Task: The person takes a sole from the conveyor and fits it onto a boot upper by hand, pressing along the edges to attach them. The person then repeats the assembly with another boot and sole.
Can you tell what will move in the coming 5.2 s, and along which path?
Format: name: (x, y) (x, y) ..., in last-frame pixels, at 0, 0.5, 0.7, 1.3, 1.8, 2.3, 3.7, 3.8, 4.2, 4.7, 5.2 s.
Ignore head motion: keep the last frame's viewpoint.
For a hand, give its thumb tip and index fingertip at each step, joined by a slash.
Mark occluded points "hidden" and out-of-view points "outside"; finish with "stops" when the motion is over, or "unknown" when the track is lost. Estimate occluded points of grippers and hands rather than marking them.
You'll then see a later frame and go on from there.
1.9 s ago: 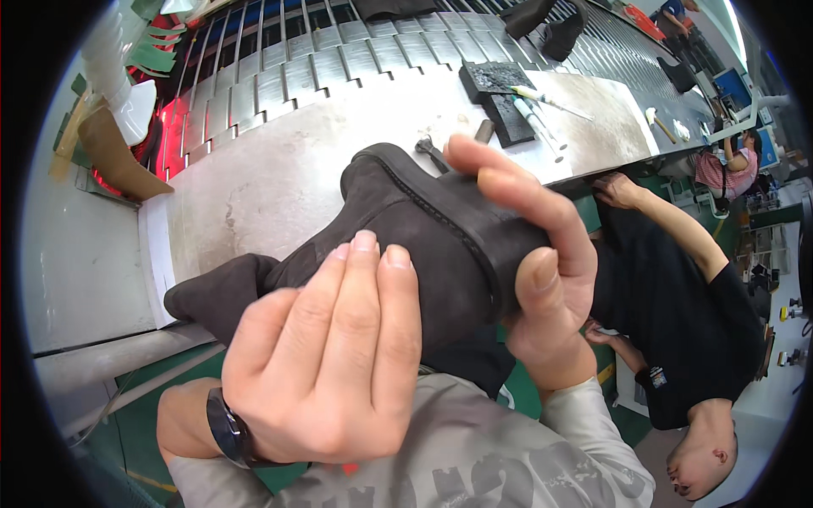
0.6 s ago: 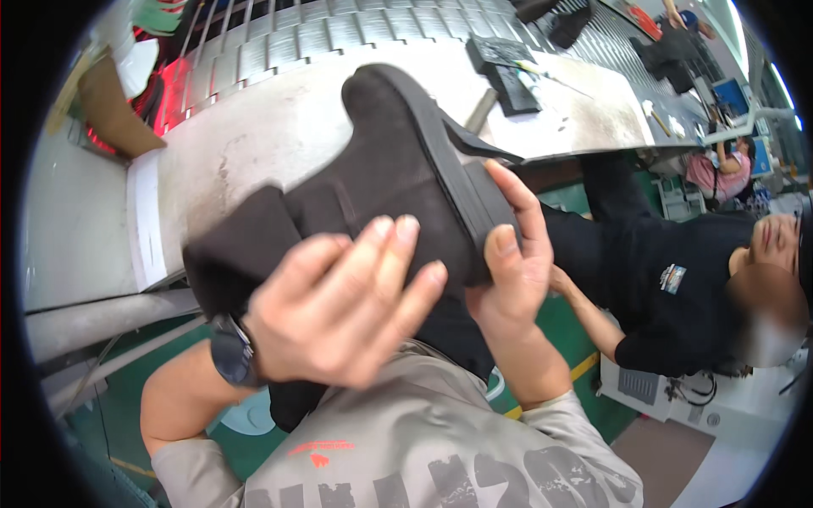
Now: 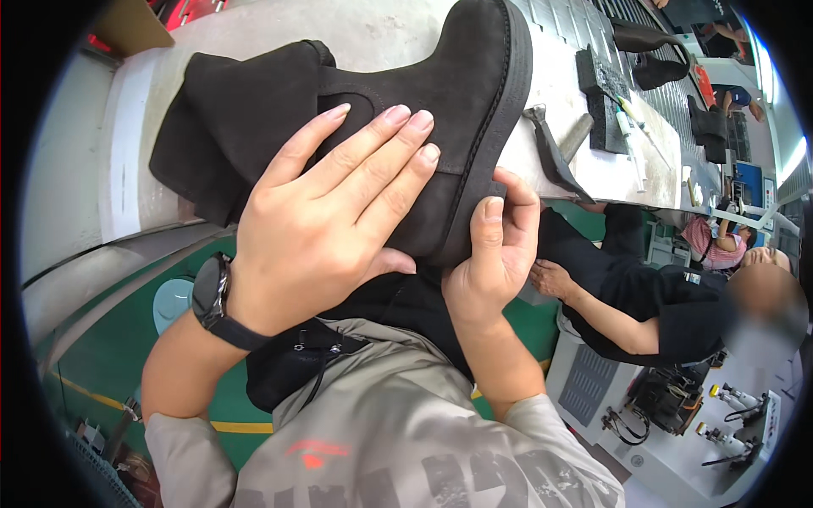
dark suede boot with attached sole: (394, 127) (400, 124) (397, 122) (395, 120) (396, 121) (391, 115) (386, 144) (363, 161) (381, 111) (389, 133) outside
left hand: (408, 259)/(427, 147) (410, 255)/(433, 156) (408, 259)/(427, 152) (434, 261)/(429, 153) (439, 251)/(423, 153) (506, 207)/(453, 66) (336, 236)/(357, 160) (254, 189)/(224, 118) outside/(383, 0) outside/(398, 7) unknown
right hand: (483, 199)/(492, 162) (472, 200)/(498, 177) (470, 167)/(490, 174) (472, 164)/(467, 155) (480, 167)/(507, 176) (516, 104)/(508, 159) outside outside/(483, 39) (566, 41)/(521, 30) outside/(432, 6) unknown

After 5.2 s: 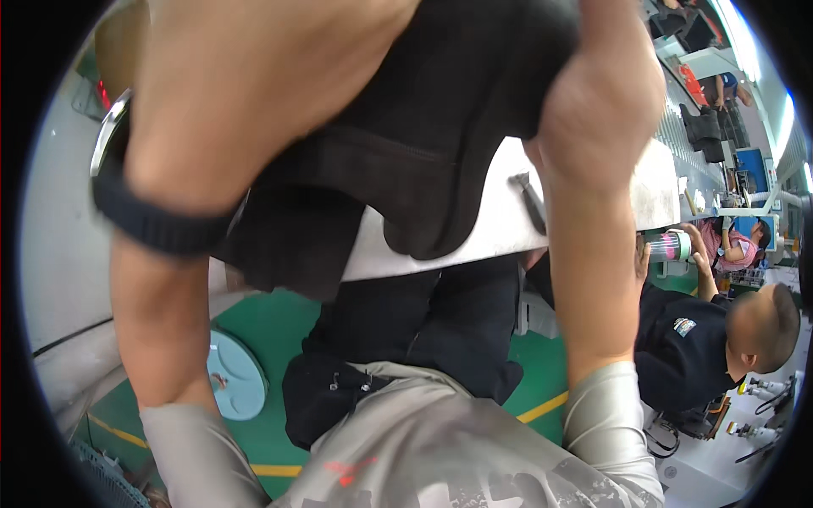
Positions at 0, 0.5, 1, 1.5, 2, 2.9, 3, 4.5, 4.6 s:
dark suede boot with attached sole: (406, 127) (565, 154) (518, 182) (482, 220) (437, 292) (435, 305) (436, 304) (455, 285) (457, 286)
left hand: outside (604, 101)/(587, 82) (409, 185)/(401, 137) (395, 210)/(381, 180) (382, 234)/(353, 140) (338, 178)/(353, 157) (316, 146)/(345, 138) (418, 338)/(398, 163) (408, 325)/(408, 184)
right hand: outside (630, 193)/(605, 80) (539, 278)/(528, 217) (487, 316)/(490, 261) (394, 356)/(387, 312) (420, 335)/(393, 306) (426, 332)/(396, 305) (459, 290)/(409, 284) (464, 291)/(413, 282)

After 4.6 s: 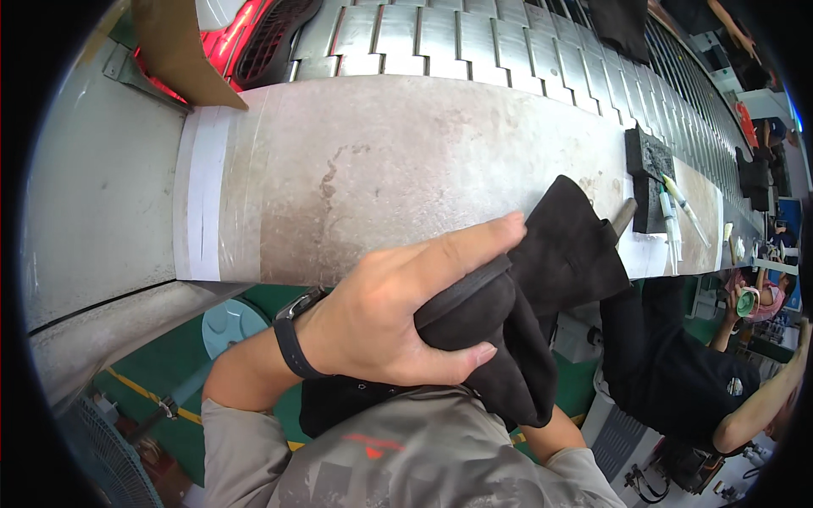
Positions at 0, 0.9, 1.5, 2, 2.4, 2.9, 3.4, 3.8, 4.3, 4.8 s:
dark suede boot with attached sole: (514, 305) (602, 3) (601, 45) stops
black rubber sole: (273, 38) (273, 38) (273, 38) (273, 38) (288, 16) (410, 132) (406, 138) stops
dark suede boot upper with white insole: outside outside outside outside outside outside outside outside outside (385, 359)
left hand: (474, 342)/(509, 206) (365, 229)/(351, 205) (351, 217)/(342, 197) (346, 193)/(333, 169) (301, 47)/(271, 29) (373, 190)/(342, 123) outside outside unknown
right hand: (518, 310)/(470, 292) outside (461, 167)/(476, 144) (467, 172)/(477, 161) (469, 171)/(478, 160) (509, 250)/(530, 217) (527, 212)/(551, 180) (520, 218)/(545, 184) (543, 214)/(565, 190) (454, 312)/(432, 281)

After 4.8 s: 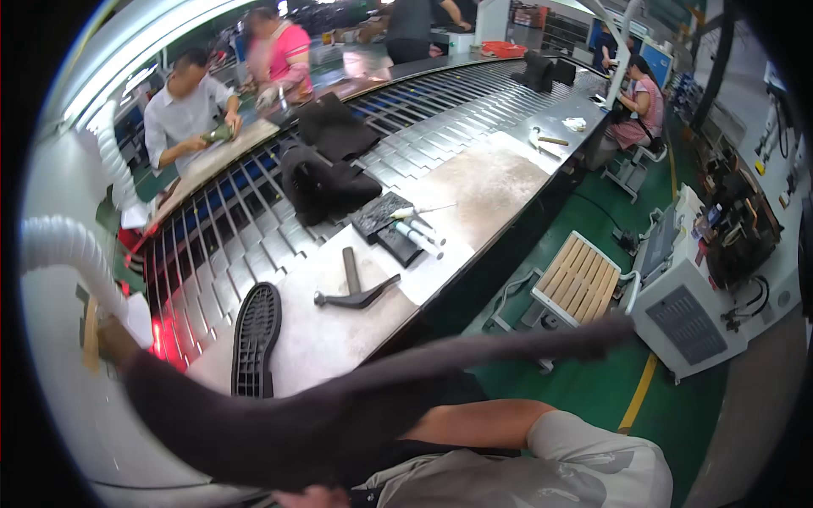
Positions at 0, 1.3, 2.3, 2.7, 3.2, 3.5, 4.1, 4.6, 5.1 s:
black rubber sole: (255, 340) (295, 408) (303, 408) (314, 411) (316, 412) (318, 413) (315, 415) (379, 378) (281, 262)
dark suede boot upper with white insole: (286, 432) (437, 385) (404, 443) (367, 446) (364, 447) (363, 447) (361, 446) (396, 436) (256, 354)
left hand: (323, 473)/(295, 431) (246, 398)/(269, 365) (287, 479)/(293, 367) (319, 476)/(300, 374) (319, 474)/(304, 376) (320, 474)/(306, 382) (324, 453)/(303, 394) (309, 468)/(212, 346) (273, 349)/(204, 271)
right hand: (355, 406)/(336, 400) (418, 379)/(400, 395) (396, 421)/(377, 426) (396, 409)/(377, 416) (395, 403)/(374, 414) (393, 398)/(372, 412) (394, 393)/(371, 413) (364, 377)/(338, 403) (291, 331)/(301, 304)

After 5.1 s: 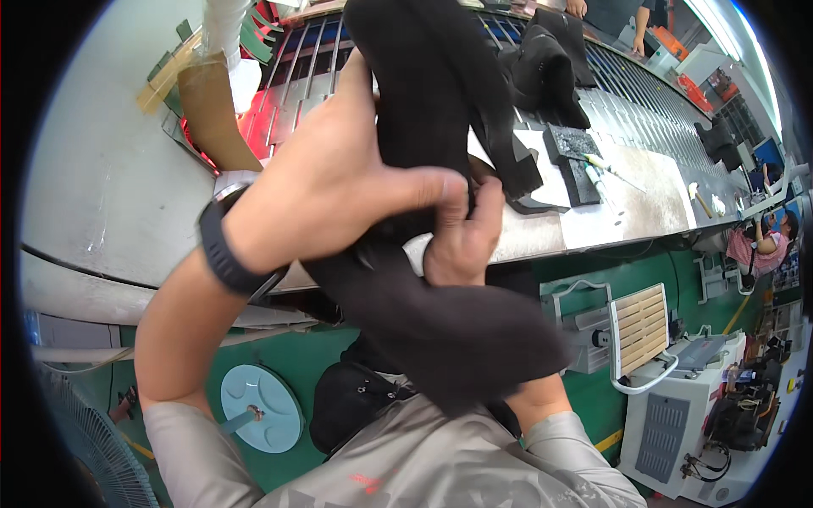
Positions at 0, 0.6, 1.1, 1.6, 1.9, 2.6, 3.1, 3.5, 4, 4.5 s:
black rubber sole: (489, 102) (436, 111) (428, 104) (415, 100) (416, 107) (430, 115) (452, 185) (450, 233) (450, 232) (452, 240)
dark suede boot upper with white insole: (413, 178) (388, 159) (385, 148) (378, 164) (379, 171) (384, 167) (367, 214) (375, 253) (375, 258) (374, 262)
left hand: (445, 184)/(398, 46) (419, 156)/(376, 82) (411, 152)/(365, 84) (410, 153)/(360, 80) (408, 143)/(370, 96) (411, 157)/(374, 88) (407, 234)/(394, 172) (395, 256)/(409, 215) (411, 256)/(411, 210) (407, 259)/(417, 208)
right hand: (444, 179)/(464, 158) (418, 94)/(441, 49) (401, 76)/(401, 47) (392, 98)/(406, 41) (403, 122)/(418, 86) (402, 81)/(437, 94) (492, 273)/(466, 218) (449, 326)/(478, 316) (451, 319)/(463, 304) (457, 329)/(484, 312)

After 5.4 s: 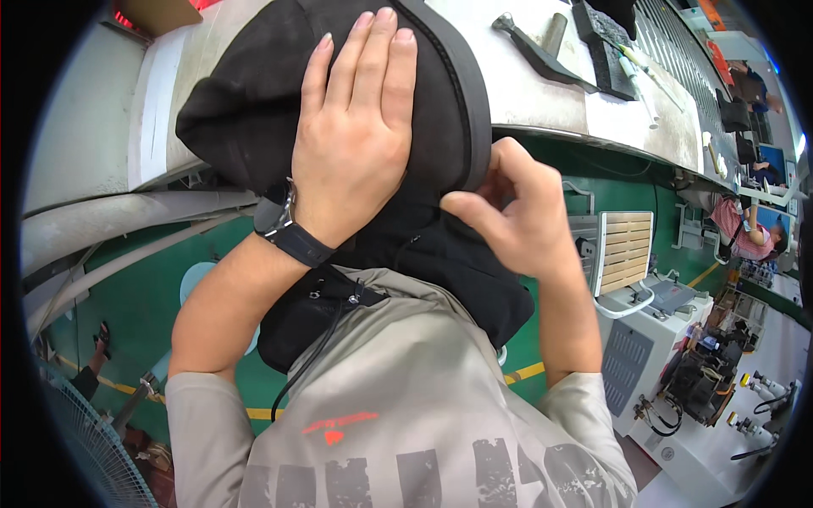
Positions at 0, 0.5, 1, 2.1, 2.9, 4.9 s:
black rubber sole: (464, 70) (453, 59) (459, 57) (442, 37) (441, 35) outside
dark suede boot upper with white insole: (337, 102) (342, 87) (347, 82) (353, 61) (345, 55) outside
left hand: (377, 108)/(408, 24) (390, 95)/(404, 35) (384, 95)/(414, 28) (408, 90)/(420, 43) (369, 166)/(396, 32) unknown
right hand: (442, 197)/(485, 181) (474, 124)/(490, 152) (464, 174)/(505, 177) (464, 36)/(481, 98) (415, 174)/(444, 54) unknown

